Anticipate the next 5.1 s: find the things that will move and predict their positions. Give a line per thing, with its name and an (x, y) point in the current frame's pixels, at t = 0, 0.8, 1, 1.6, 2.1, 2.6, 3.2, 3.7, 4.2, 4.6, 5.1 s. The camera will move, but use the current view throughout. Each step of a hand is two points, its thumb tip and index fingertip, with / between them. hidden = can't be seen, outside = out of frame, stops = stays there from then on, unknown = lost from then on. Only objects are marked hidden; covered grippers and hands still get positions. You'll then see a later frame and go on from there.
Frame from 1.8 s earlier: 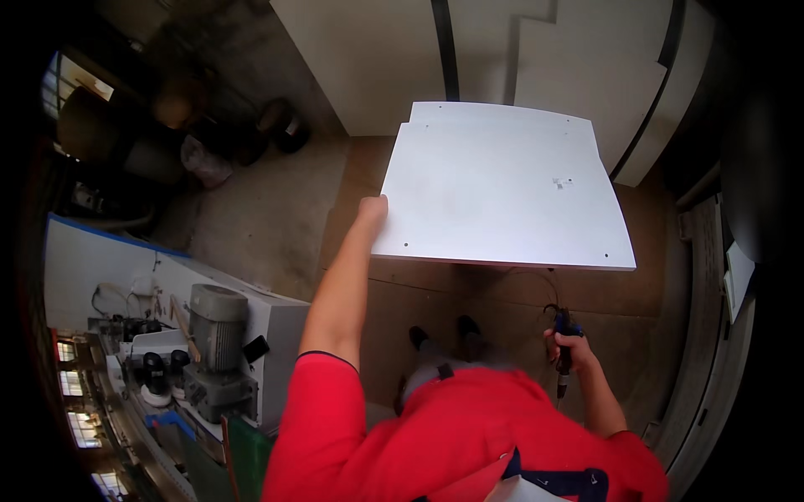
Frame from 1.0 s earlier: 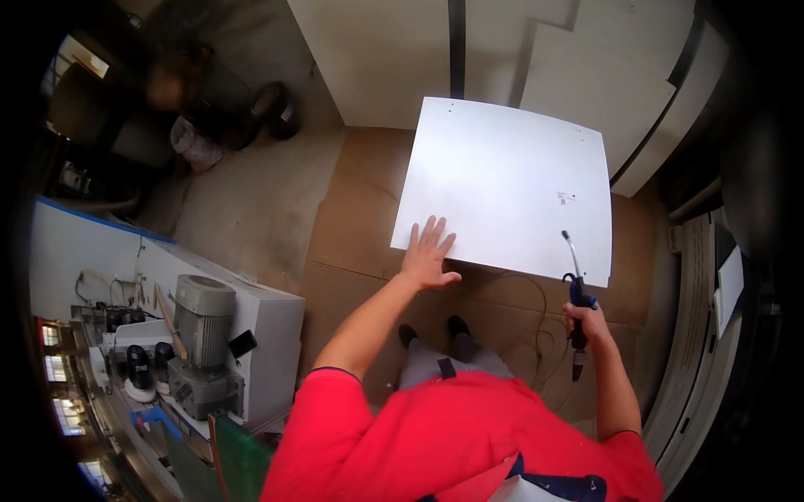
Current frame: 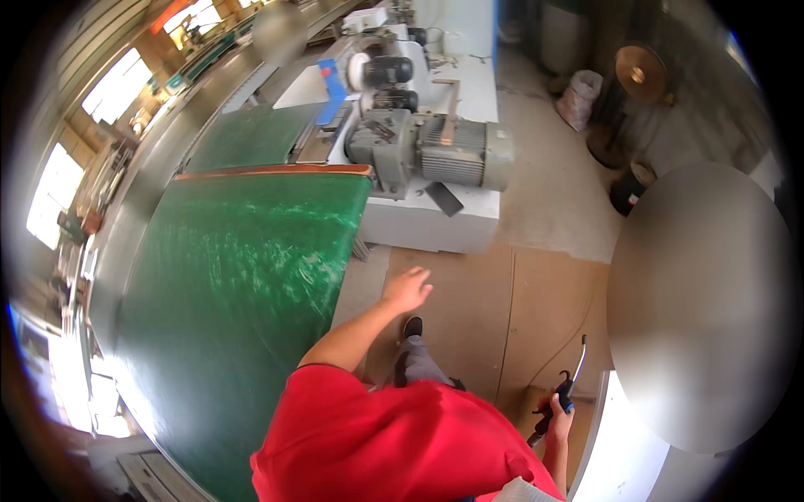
blue and black air blow gun: (560, 397) (386, 187) (334, 173) (361, 171) (357, 191) (376, 190) (488, 275) (562, 449) outside outside (578, 488)
large white drilled panel: hidden (272, 117) (272, 117) (272, 117) (267, 161) (268, 198) (327, 276) (585, 293) (620, 419) (626, 447) (643, 416)
left hand: (429, 288)/(427, 272) (279, 256)/(271, 251) (274, 260)/(265, 257) (245, 219)/(233, 215) (254, 213)/(238, 215) (260, 259)/(243, 270) (277, 338)/(294, 354) (423, 253)/(434, 262) (603, 324)/(588, 336) (641, 361)/(625, 358) (537, 366)/(551, 347)
right hand: (556, 394)/(552, 393) (378, 192)/(387, 193) (321, 177)/(331, 178) (352, 174)/(358, 178) (345, 195)/(352, 187) (373, 199)/(377, 201) (486, 282)/(477, 284) (552, 439)/(547, 430) outside/(494, 500) outside (580, 482)/(575, 479)

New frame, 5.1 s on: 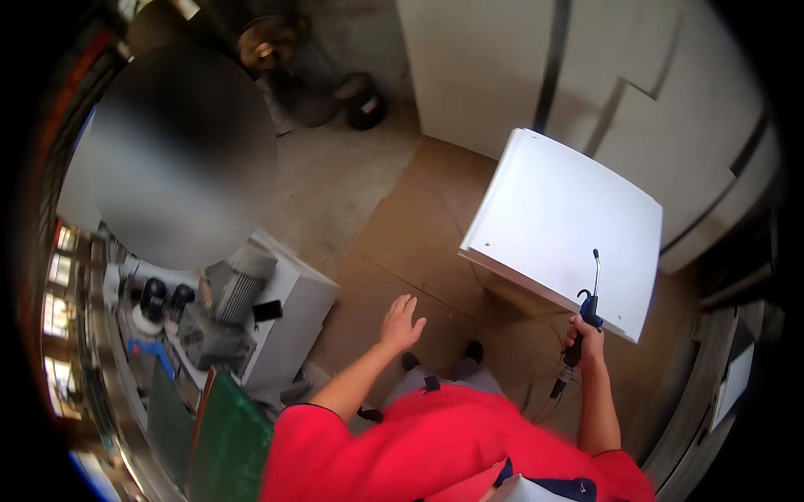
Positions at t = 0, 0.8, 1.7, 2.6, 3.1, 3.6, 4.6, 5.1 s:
blue and black air blow gun: (584, 321) (308, 360) (272, 347) (408, 482) (464, 477) (241, 342) (221, 353) (241, 378)
small white drilled panel: hidden hidden hidden hidden hidden hidden (161, 396) (169, 433)
left hand: (422, 320)/(412, 298) (255, 427)/(245, 432) (268, 457)/(265, 464) (515, 438)/(525, 438) (564, 389)/(575, 384) (350, 495)/(352, 498) (206, 389)/(199, 399) (253, 419)/(259, 428)
right hand: (577, 318)/(572, 320) (308, 368)/(317, 370) (265, 347)/(275, 353) (407, 491)/(417, 485) (472, 481)/(473, 472) (238, 348)/(246, 350) (223, 363)/(231, 362) (250, 391)/(250, 385)

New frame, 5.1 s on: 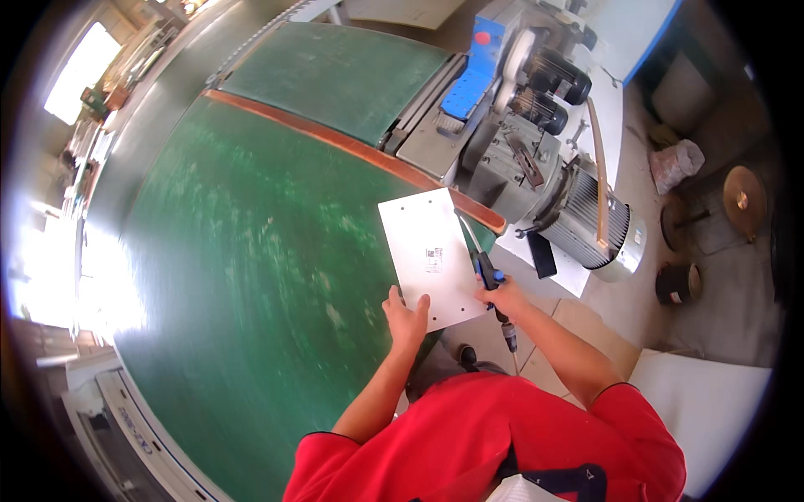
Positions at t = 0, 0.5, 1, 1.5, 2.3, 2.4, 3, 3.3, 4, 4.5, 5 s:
blue and black air blow gun: (489, 276) (459, 402) outside outside outside outside outside outside (419, 388) (467, 216) (441, 231)
small white drilled panel: (431, 260) (338, 317) (299, 491) outside outside outside outside stops
medium white drilled panel: hidden hidden hidden hidden hidden hidden hidden hidden (409, 148) (409, 148) (392, 182)
left hand: (425, 297)/(401, 290) (325, 409)/(332, 402) outside outside outside outside outside outside/(347, 501) (328, 397)/(327, 386) (359, 218)/(341, 202) (376, 236)/(341, 226)
right hand: (474, 297)/(480, 290) (470, 399)/(482, 390) outside outside outside outside outside outside (433, 395)/(420, 400) (467, 224)/(462, 242) (458, 229)/(446, 247)

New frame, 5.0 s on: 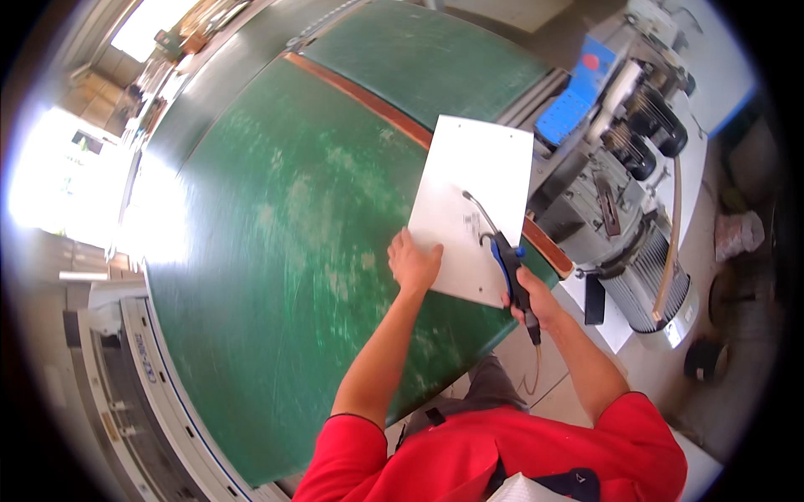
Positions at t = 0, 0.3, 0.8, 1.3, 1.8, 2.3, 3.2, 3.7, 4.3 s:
blue and black air blow gun: (506, 261) (449, 353) (306, 481) outside outside outside outside (383, 488) (374, 428)
medium white drilled panel: (470, 207) (357, 339) outside outside outside outside hidden hidden hidden
left hand: (438, 248)/(403, 228) (340, 350)/(356, 361) outside/(272, 499) outside outside outside outside (289, 432)/(272, 422) (250, 372)/(237, 366)
right hand: (524, 265)/(506, 278) (474, 353)/(457, 393) (322, 493)/(332, 486) outside outside outside outside (386, 498)/(381, 490) (376, 444)/(379, 429)

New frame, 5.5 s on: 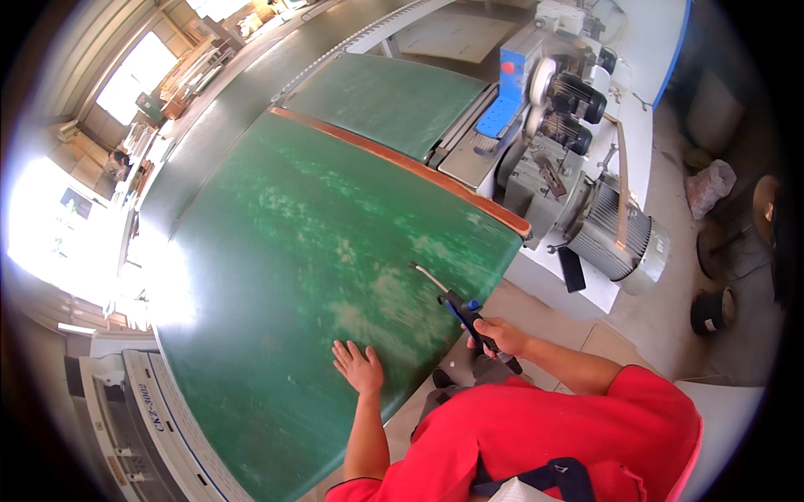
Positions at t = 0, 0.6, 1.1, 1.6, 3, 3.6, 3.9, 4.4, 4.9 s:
blue and black air blow gun: (464, 312) (450, 326) (487, 288) (531, 242) (422, 290) (314, 474) outside outside outside
small white drilled panel: hidden hidden (482, 120) (482, 120) (374, 273) outside outside outside outside
left hand: (369, 349)/(348, 343) (361, 351)/(343, 342) (377, 323)/(351, 307) (468, 197)/(441, 169) (374, 299)/(389, 313) outside outside outside outside
right hand: (478, 319)/(467, 329) (461, 333)/(457, 351) (495, 296)/(483, 302) (537, 237)/(530, 256) (435, 316)/(436, 320) (333, 484)/(329, 479) outside outside outside

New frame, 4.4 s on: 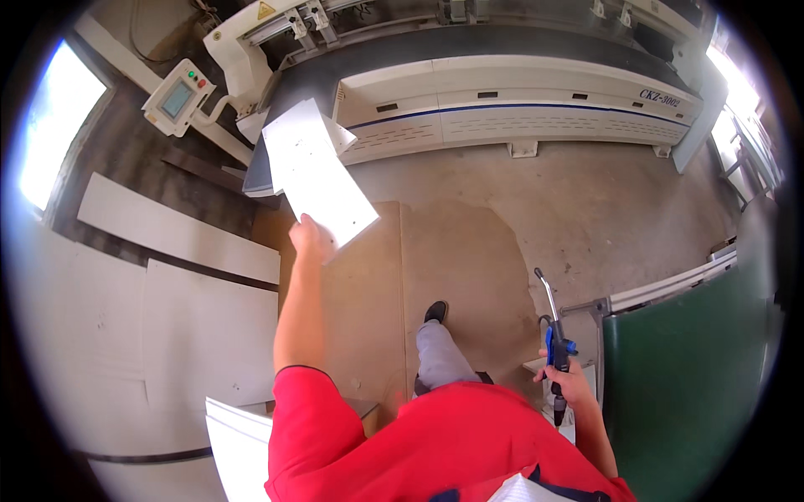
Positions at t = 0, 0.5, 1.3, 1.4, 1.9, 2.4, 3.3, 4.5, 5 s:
blue and black air blow gun: (558, 345) (526, 316) outside outside outside hidden hidden outside outside
small white drilled panel: (327, 201) (303, 134) hidden hidden hidden hidden hidden (283, 167) (283, 167)
left hand: (304, 212)/(310, 220) (305, 159)/(288, 155) (611, 447)/(627, 442) (611, 464)/(625, 457) (623, 496)/(636, 489) outside outside outside outside
right hand: (547, 368)/(542, 354) (510, 330)/(511, 324) outside outside outside unknown

